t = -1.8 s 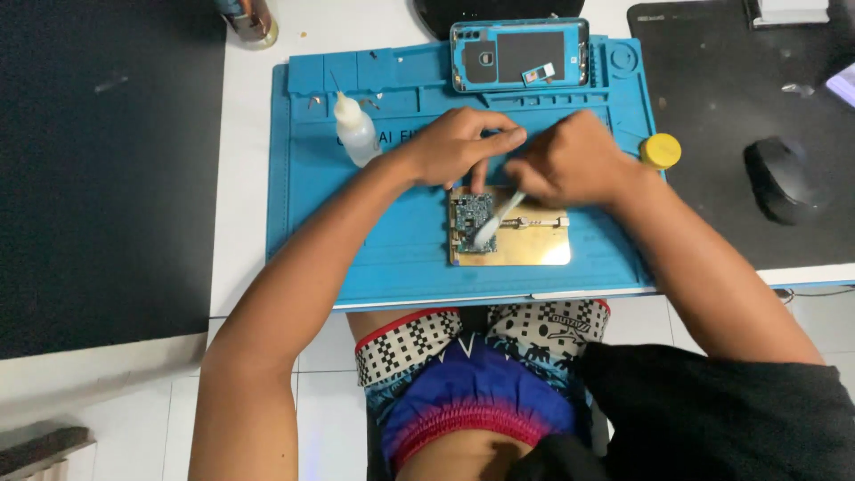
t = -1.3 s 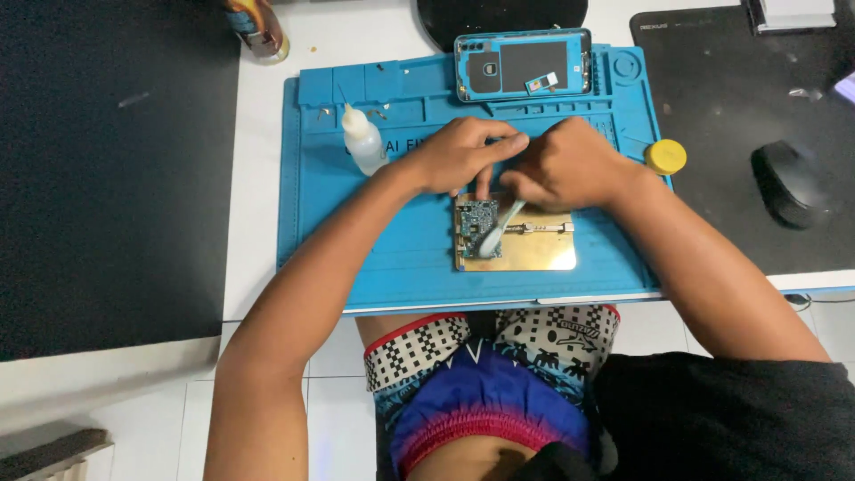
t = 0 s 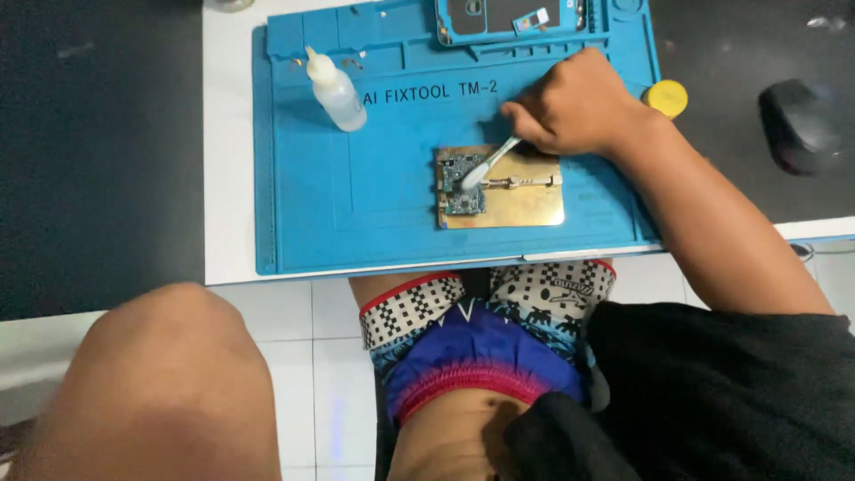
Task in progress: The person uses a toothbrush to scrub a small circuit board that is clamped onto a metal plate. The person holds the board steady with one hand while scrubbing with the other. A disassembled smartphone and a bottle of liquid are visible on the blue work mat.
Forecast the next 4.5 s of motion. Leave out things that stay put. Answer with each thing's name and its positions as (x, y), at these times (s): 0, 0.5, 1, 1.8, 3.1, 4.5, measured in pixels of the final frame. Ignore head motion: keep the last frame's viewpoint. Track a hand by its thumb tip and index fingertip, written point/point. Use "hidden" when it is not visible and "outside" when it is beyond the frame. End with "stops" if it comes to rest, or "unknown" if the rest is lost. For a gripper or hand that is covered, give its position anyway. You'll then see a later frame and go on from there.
pale green toothbrush: (504, 150) (491, 164) (517, 130) (513, 152) (498, 162) (523, 87)
right hand: (508, 109)/(561, 118) (501, 124)/(553, 128) (518, 92)/(570, 106) (511, 108)/(567, 119) (496, 118)/(547, 129) (533, 55)/(511, 106)

